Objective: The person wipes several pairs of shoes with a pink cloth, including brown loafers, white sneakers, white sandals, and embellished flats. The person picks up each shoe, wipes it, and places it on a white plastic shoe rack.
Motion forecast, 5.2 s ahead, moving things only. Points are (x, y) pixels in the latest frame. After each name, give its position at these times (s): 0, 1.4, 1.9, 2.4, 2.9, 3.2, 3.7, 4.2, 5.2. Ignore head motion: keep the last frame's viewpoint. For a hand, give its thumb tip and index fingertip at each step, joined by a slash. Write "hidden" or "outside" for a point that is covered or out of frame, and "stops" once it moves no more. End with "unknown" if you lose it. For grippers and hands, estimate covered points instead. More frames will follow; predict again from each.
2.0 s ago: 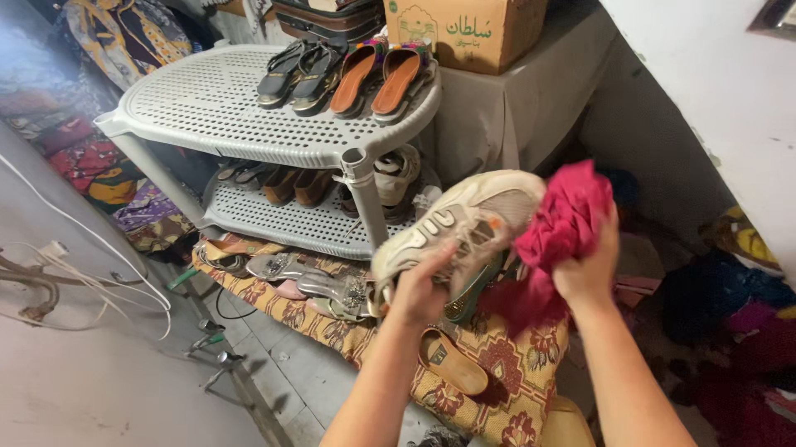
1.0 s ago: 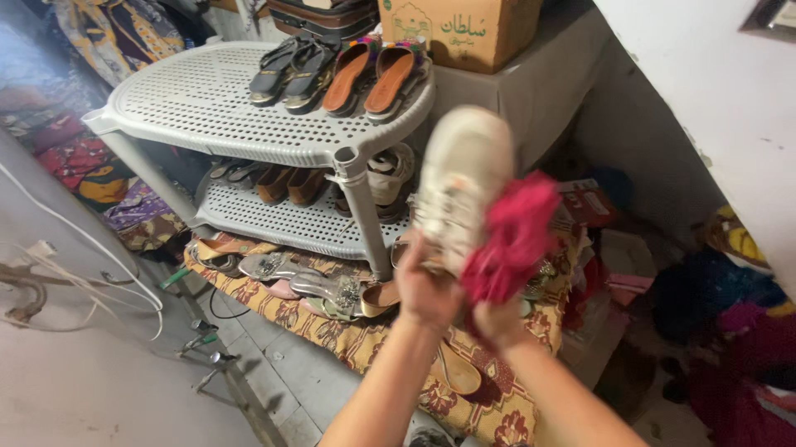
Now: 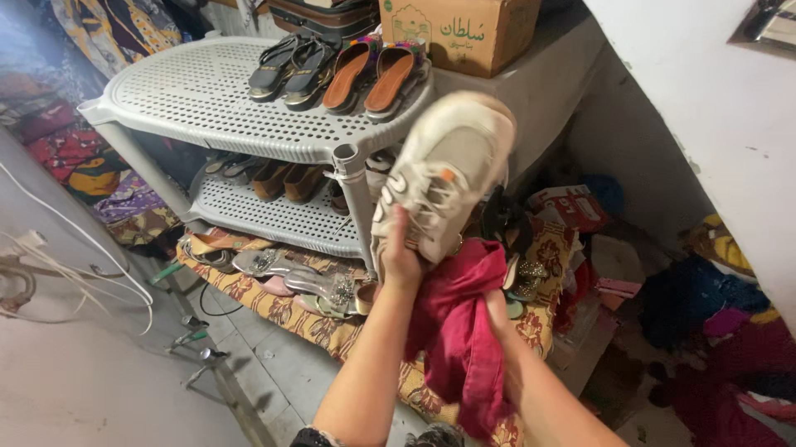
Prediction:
pink cloth: (463, 325) (498, 252) (505, 268) (355, 306) (323, 270) (334, 253) (350, 272) (350, 276) (336, 268)
white sneaker: (445, 176) (416, 271) (385, 281) (319, 269) (271, 239) (279, 192) (356, 193) stops
left hand: (393, 209)/(414, 192) (505, 342)/(481, 257) (367, 250)/(396, 260) (299, 259)/(317, 258) (236, 280)/(246, 272) (267, 226)/(264, 218) (364, 171)/(366, 166) (341, 197)/(332, 166) (360, 143)/(355, 140)
right hand: (462, 296)/(458, 278) (482, 278)/(484, 264) (506, 255)/(509, 251) (358, 261)/(359, 252) (330, 221)/(331, 219) (349, 225)/(348, 221) (367, 252)/(372, 243) (366, 257)/(372, 248) (351, 250)/(353, 243)

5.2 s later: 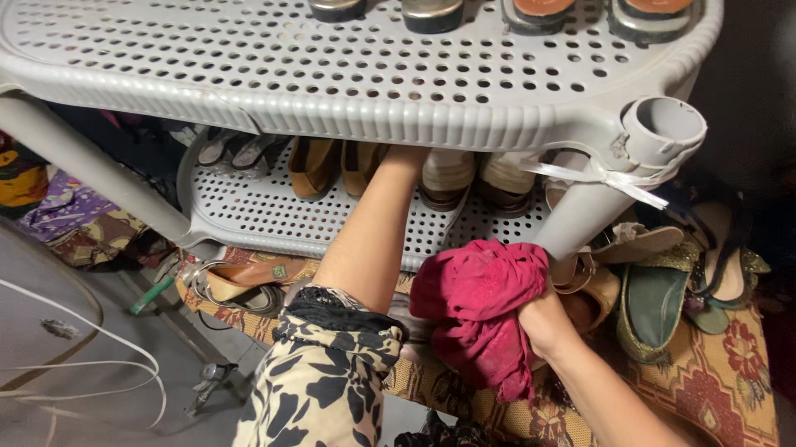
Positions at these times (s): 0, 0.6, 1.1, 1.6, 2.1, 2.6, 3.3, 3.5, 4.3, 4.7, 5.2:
pink cloth: (479, 304) (487, 319) (491, 320) (514, 327) (552, 326) outside outside outside outside (719, 300) (792, 298)
white sneaker: (448, 171) (448, 171) (463, 155) (460, 161) (456, 167) stops
white heeled sandal with braided strap: (563, 174) (563, 174) (563, 174) (563, 174) (563, 174) (563, 174) (549, 201) (570, 197) outside (737, 352) outside
left hand: (453, 94)/(439, 89) (453, 215)/(444, 211) (483, 142)/(469, 145) (529, 77)/(511, 72) (498, 173)/(492, 151) (687, 221)/(693, 215) (573, 268)/(536, 241) (609, 255)/(562, 234) outside outside/(682, 407) outside
right hand: (503, 275)/(494, 260) (500, 292)/(498, 271) (502, 299)/(500, 273) (525, 308)/(523, 282) (566, 297)/(566, 261) outside outside outside outside (762, 209)/(750, 188) (770, 206)/(754, 191)

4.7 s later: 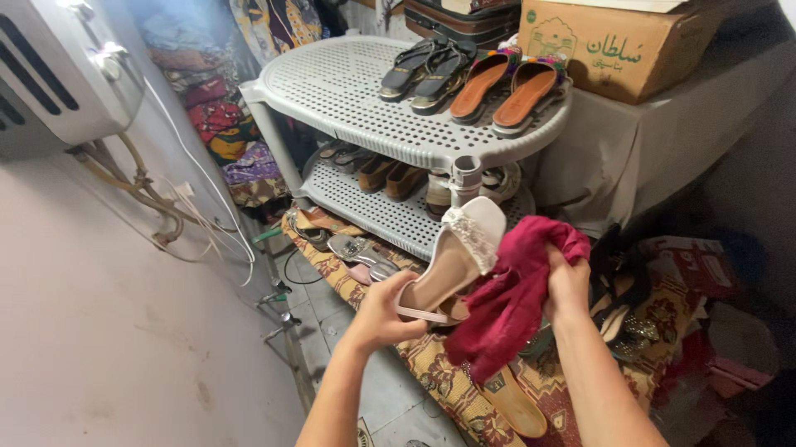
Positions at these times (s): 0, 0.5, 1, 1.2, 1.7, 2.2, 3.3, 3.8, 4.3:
pink cloth: (516, 288) (501, 263) (480, 254) (471, 252) (434, 254) (416, 242) (435, 255) (406, 194) (404, 149)
white heeled sandal with braided strap: (450, 264) (442, 273) (416, 264) (415, 261) (422, 212) (407, 201) (323, 217) (321, 120) (375, 68)
left hand: (423, 321)/(421, 281) (408, 323)/(413, 282) (386, 321)/(386, 278) (384, 316)/(383, 278) (400, 287)/(389, 245) (386, 280)/(377, 247) (302, 239)/(316, 228) (305, 141)/(316, 130) (363, 63)/(370, 64)
right hand: (548, 241)/(547, 229) (491, 211)/(493, 206) (456, 209)/(462, 198) (472, 195)/(476, 194) (424, 279)/(432, 261) (407, 273)/(408, 256) (432, 251)/(426, 231) (408, 216)/(401, 190) (401, 147)/(408, 134)

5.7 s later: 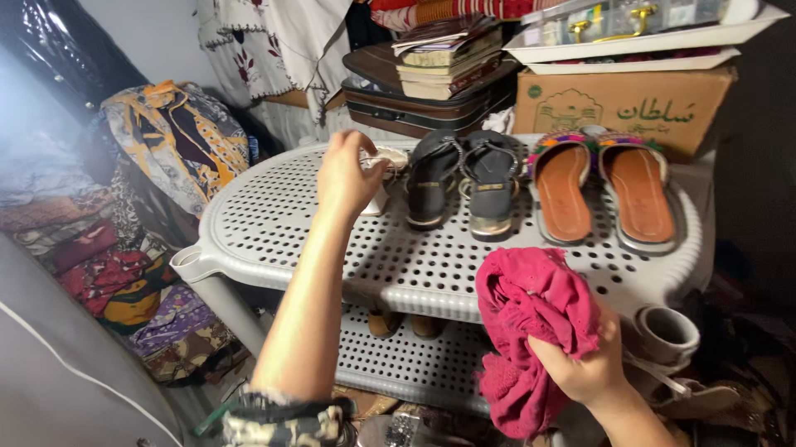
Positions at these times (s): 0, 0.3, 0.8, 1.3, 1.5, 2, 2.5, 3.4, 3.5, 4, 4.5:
pink cloth: (532, 325) (671, 381) outside outside outside outside outside outside outside outside outside
white heeled sandal with braided strap: (379, 176) (358, 185) stops
white heeled sandal with braided strap: (694, 400) (691, 398) (687, 395) (683, 393) (790, 398) outside (738, 356) outside outside outside outside
left hand: (385, 163)/(369, 153) (523, 193)/(507, 190) (772, 372)/(762, 351) (688, 397)/(667, 371) (771, 410)/(757, 373) outside/(770, 313) (710, 324)/(743, 321) (758, 350)/(788, 359) (745, 349)/(761, 344) (742, 332)/(787, 358) outside
right hand: (534, 333)/(536, 300) (685, 387)/(693, 350) outside outside outside (782, 446)/(779, 435) outside outside outside outside outside

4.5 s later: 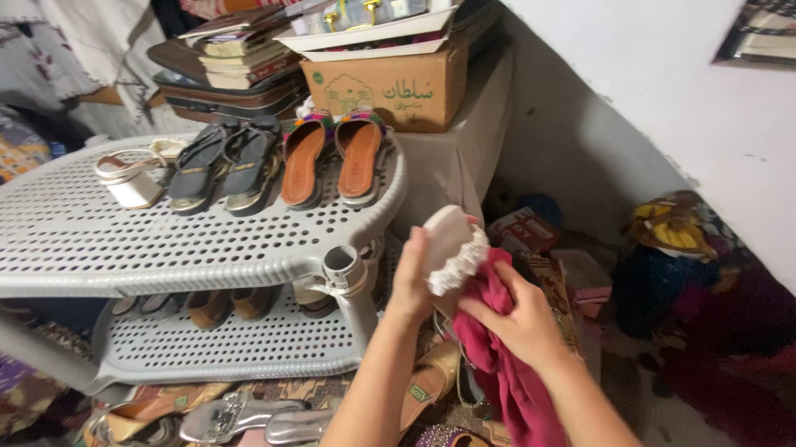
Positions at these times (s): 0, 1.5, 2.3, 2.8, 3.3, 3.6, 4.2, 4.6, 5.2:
pink cloth: (504, 348) (538, 342) (488, 321) (301, 308) (170, 262) (185, 256) (190, 252) (184, 253) (180, 260)
white heeled sandal with braided strap: (453, 261) (519, 240) (365, 123) (81, 208) (23, 139) (100, 148) (132, 171) (91, 165) (93, 170)
left hand: (412, 227)/(467, 221) (439, 221)/(508, 197) (396, 214)/(399, 192) (95, 242)/(119, 250) (23, 161)/(51, 165) (90, 145)/(110, 149) (118, 158)/(108, 158) (130, 219)/(149, 204) (67, 124)/(71, 131)
right hand: (469, 307)/(484, 270) (612, 294)/(594, 276) (480, 312)/(475, 291) (295, 332)/(289, 317) (160, 249)/(163, 241) (178, 233)/(186, 239) (181, 233)/(187, 232) (176, 229)/(183, 231) (170, 233)/(178, 235)

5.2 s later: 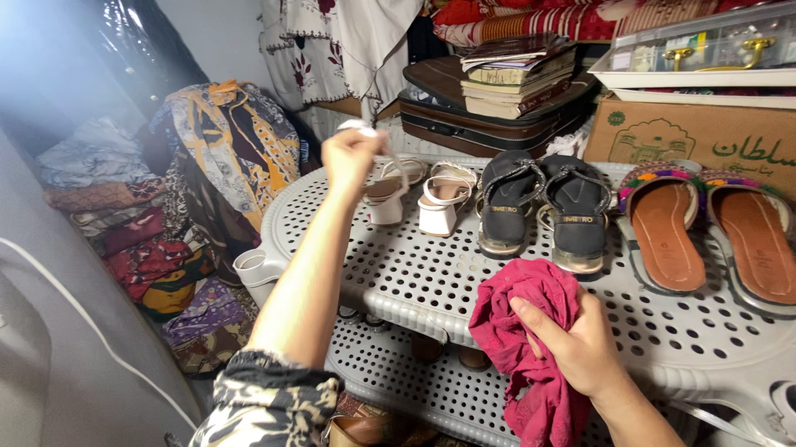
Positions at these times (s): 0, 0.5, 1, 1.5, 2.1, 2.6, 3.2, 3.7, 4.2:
pink cloth: (525, 341) (532, 342) (529, 343) (530, 348) (533, 346) (533, 350) (529, 346) (516, 340) (438, 296)
left hand: (381, 138)/(380, 145) (357, 188)/(353, 201) (368, 196)/(353, 212) (303, 156)/(312, 166) (337, 166)/(342, 169) (216, 127)/(225, 131) (370, 201)/(360, 197) (338, 183)/(345, 193) (346, 194)/(349, 212)
right hand: (521, 305)/(517, 305) (524, 298)/(521, 302) (520, 293)/(516, 291) (524, 291)/(523, 290) (528, 296)/(526, 296) (526, 297)/(524, 290) (522, 297)/(523, 300) (501, 287)/(499, 281) (379, 234)/(393, 215)

